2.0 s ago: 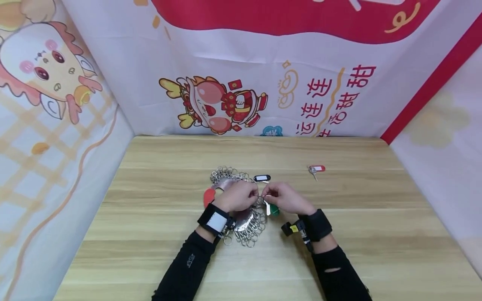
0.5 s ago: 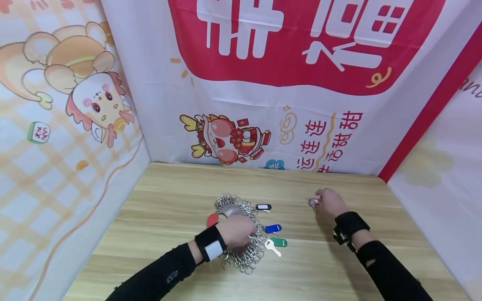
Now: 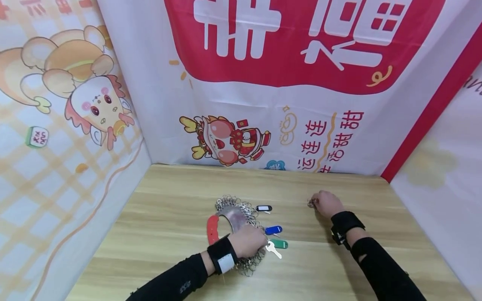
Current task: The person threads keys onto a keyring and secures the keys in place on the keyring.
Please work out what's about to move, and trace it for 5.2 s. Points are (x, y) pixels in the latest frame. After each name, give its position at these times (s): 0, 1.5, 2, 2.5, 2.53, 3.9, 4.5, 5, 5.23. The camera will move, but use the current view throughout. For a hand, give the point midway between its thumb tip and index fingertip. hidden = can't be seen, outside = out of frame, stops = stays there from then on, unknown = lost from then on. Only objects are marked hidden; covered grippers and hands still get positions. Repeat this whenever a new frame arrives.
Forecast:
key with red tag: (312, 203) (297, 212) (279, 233) (268, 233) (268, 234) (272, 239) stops
left hand: (255, 248) (255, 241) (257, 237) (256, 228) (256, 228) (256, 233) stops
right hand: (309, 201) (293, 204) (267, 223) (257, 230) stops

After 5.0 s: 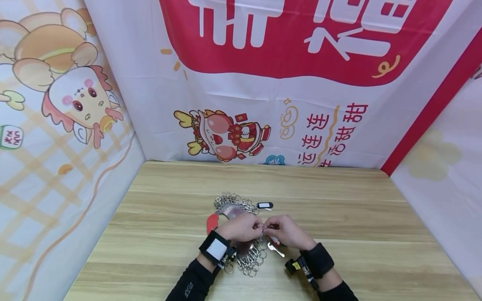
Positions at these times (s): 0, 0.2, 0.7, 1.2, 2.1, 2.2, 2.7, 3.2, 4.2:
key with red tag: (275, 239) (275, 239) (273, 239) (272, 240) (265, 245) stops

